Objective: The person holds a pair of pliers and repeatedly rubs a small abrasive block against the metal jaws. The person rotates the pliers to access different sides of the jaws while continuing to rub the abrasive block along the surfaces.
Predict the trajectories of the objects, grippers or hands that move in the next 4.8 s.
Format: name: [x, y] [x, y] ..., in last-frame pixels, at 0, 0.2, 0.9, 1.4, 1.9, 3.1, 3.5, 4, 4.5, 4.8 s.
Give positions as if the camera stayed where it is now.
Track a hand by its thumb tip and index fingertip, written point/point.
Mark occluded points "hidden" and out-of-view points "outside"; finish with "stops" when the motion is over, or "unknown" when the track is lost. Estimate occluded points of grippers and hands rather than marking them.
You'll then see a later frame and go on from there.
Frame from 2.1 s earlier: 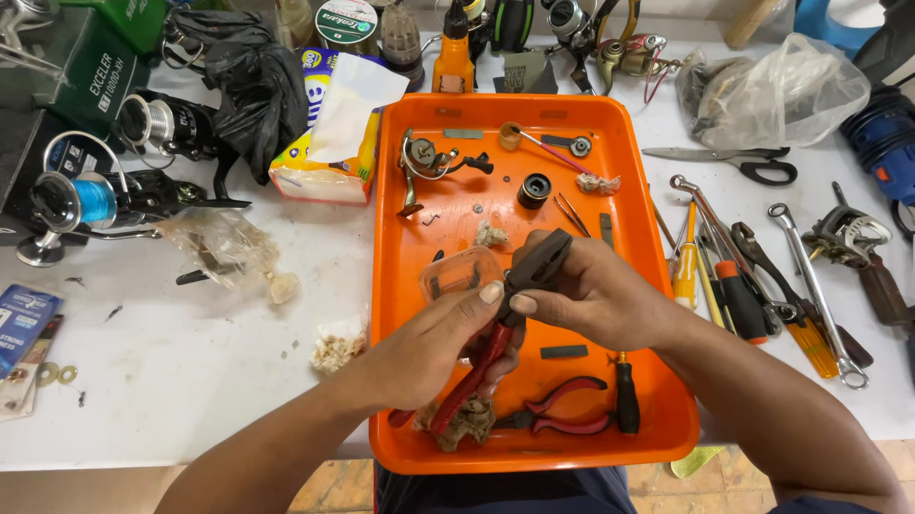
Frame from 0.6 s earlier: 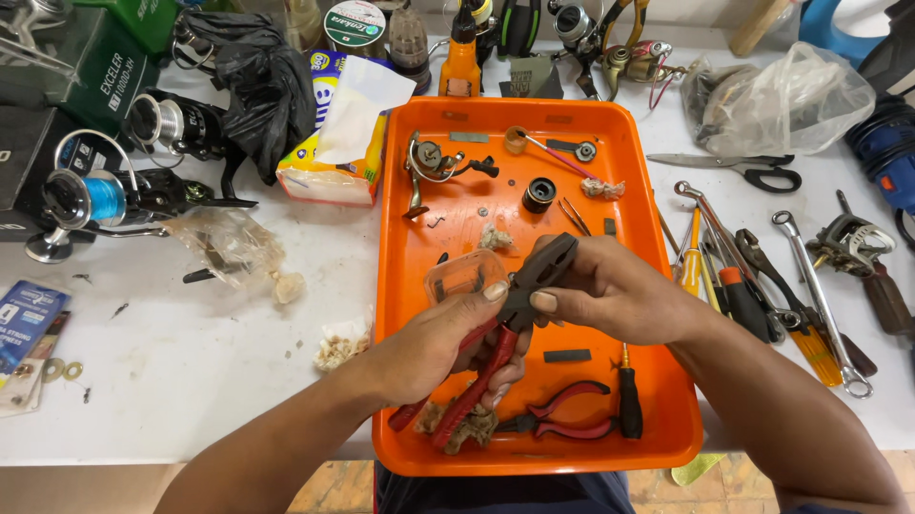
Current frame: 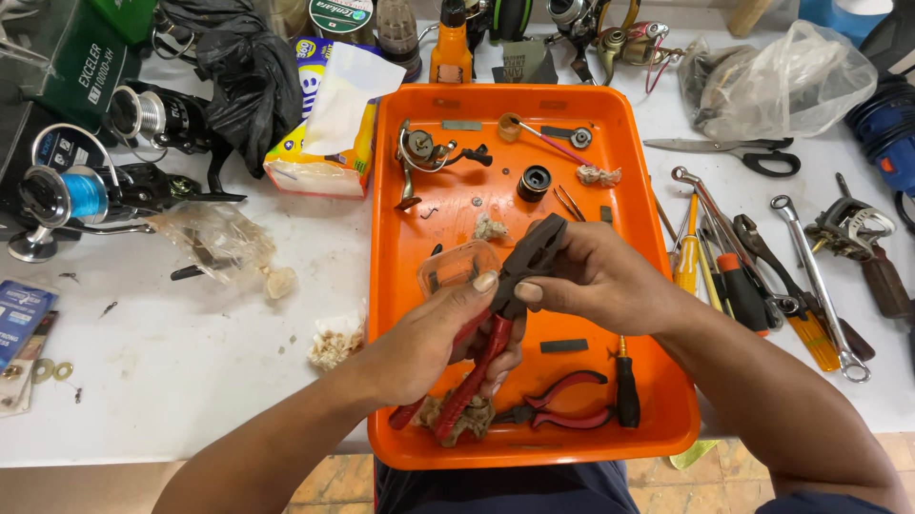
left hand: [493, 273]/[518, 358] [496, 277]/[523, 354] [495, 273]/[524, 350] [496, 276]/[525, 355] [492, 273]/[523, 352] [480, 267]/[534, 338] [484, 265]/[512, 349] [507, 284]/[509, 361] [503, 282]/[506, 349] [500, 283]/[505, 346]
right hand: [512, 295]/[506, 286] [504, 300]/[499, 284] [511, 288]/[503, 278] [512, 293]/[503, 288] [535, 282]/[521, 274] [531, 277]/[525, 276] [528, 289]/[544, 227] [526, 303]/[518, 274] stops

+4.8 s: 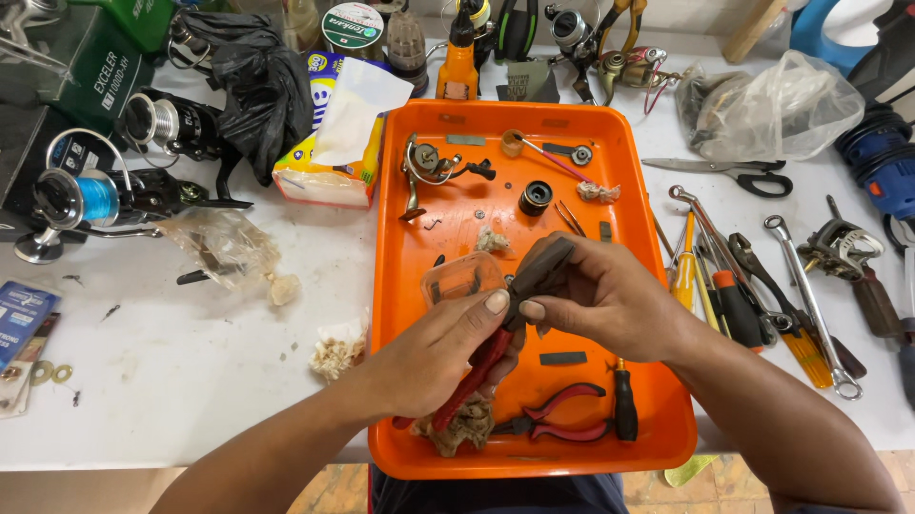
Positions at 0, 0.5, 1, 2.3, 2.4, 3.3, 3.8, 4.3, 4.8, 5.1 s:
left hand: [505, 293]/[508, 355] [504, 279]/[512, 372] [515, 295]/[516, 371] [505, 282]/[522, 364] [511, 284]/[525, 369] [516, 294]/[508, 385] [521, 307]/[516, 384] [511, 299]/[512, 372] stops
right hand: [527, 307]/[524, 292] [535, 299]/[519, 286] [517, 306]/[505, 282] [522, 293]/[523, 213] [522, 302]/[521, 222] [529, 316]/[520, 276] stops

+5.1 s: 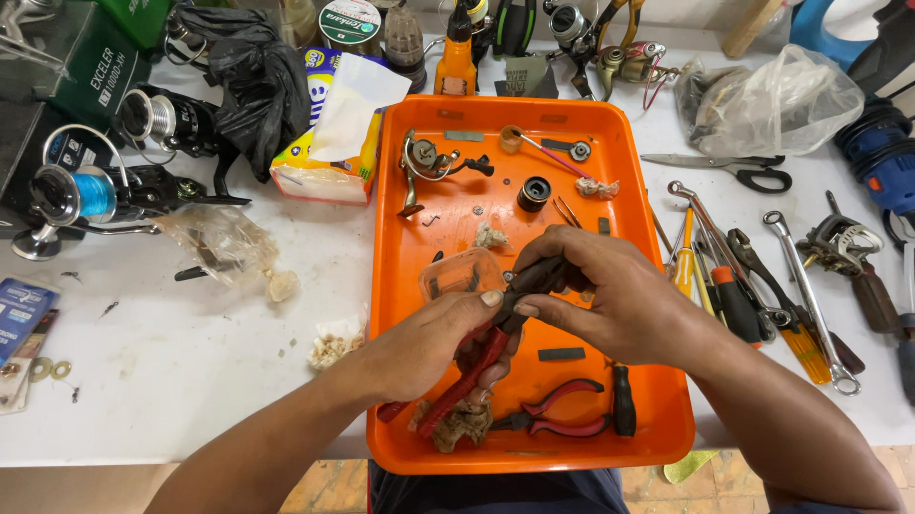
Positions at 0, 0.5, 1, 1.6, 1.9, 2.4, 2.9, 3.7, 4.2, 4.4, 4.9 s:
large red-handled combination pliers: [497, 334] [498, 336] [496, 333] [496, 330] [499, 333] [494, 330] [495, 330] [495, 332] [487, 318] [486, 316] [472, 307]
small flat gray abrasive block: [510, 303] [510, 303] [512, 303] [517, 298] [513, 300] [511, 300] [508, 297] [513, 301] [510, 288] [509, 284] [500, 275]
left hand: [508, 293]/[507, 371] [506, 294]/[506, 367] [508, 299]/[510, 374] [508, 292]/[515, 374] [511, 294]/[515, 373] [508, 291]/[510, 371] [507, 294]/[513, 367] [509, 294]/[510, 374] [496, 284]/[509, 364] [491, 279]/[511, 356] [474, 263]/[513, 330]
right hand: [521, 305]/[515, 273] [514, 307]/[514, 271] [525, 305]/[519, 273] [531, 302]/[518, 271] [518, 302]/[511, 268] [521, 303]/[514, 271] [511, 298]/[511, 267] [525, 305]/[516, 274] [533, 283]/[527, 219] [524, 272]/[530, 274] [541, 299]/[543, 298]

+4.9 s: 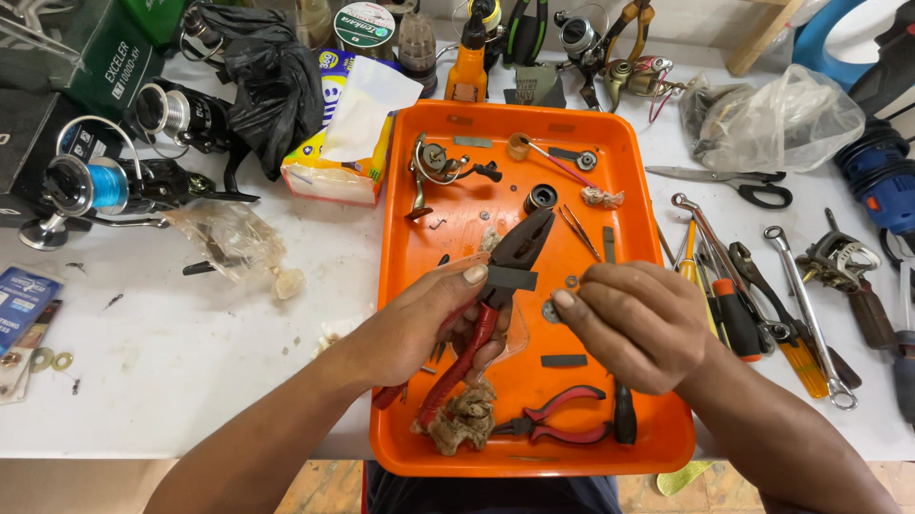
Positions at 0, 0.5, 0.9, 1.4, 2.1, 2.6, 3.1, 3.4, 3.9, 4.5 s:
large red-handled combination pliers: [483, 308] [488, 311] [496, 315] [499, 326] [505, 328] stops
small flat gray abrasive block: [512, 278] [517, 284] [513, 290] [515, 294] [514, 292] [515, 302] [519, 305] [515, 300] stops
left hand: [488, 265]/[523, 333] [491, 270]/[521, 340] [503, 275]/[508, 346] [510, 290]/[511, 366] [519, 294]/[514, 373] [511, 285]/[509, 376] [513, 287]/[506, 383] [510, 285]/[504, 382] [515, 290]/[512, 384] [515, 287]/[514, 379]
right hand: [552, 303]/[554, 302] [553, 304]/[550, 305] [537, 287]/[544, 295] [524, 291]/[534, 271] [523, 301]/[528, 281] [522, 307]/[530, 284] [528, 306]/[531, 288] [526, 298]/[527, 280] [526, 307]/[534, 262] [516, 303]/[525, 247]

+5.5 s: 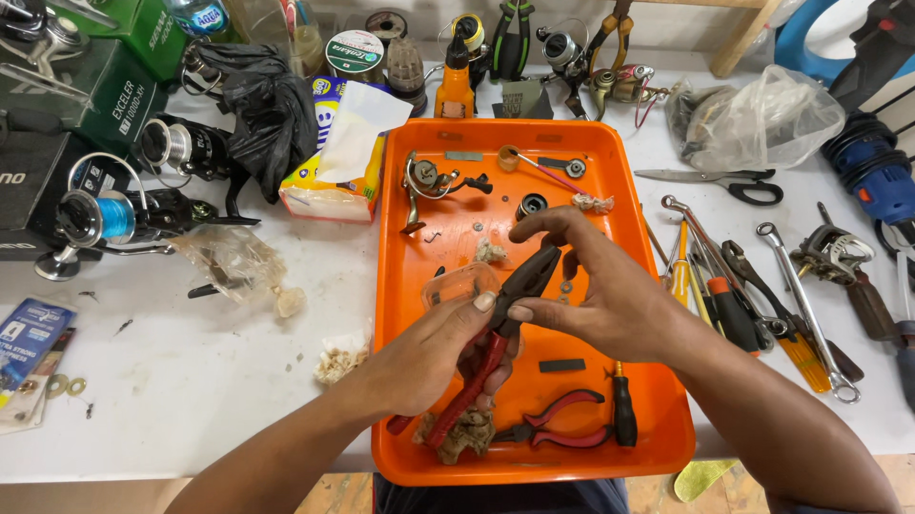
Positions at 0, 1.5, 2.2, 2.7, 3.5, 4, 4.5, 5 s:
left hand: [493, 297]/[521, 370] [489, 295]/[507, 361] [496, 293]/[508, 373] [492, 298]/[505, 372] [495, 295]/[510, 365] [498, 299]/[507, 373] [496, 298]/[500, 371] [486, 291]/[503, 362]
right hand: [512, 309]/[514, 226] [519, 311]/[513, 246] [502, 309]/[499, 254] [520, 316]/[517, 225] [512, 308]/[509, 235] [507, 317]/[490, 263] [512, 312]/[502, 263] [514, 309]/[502, 251]

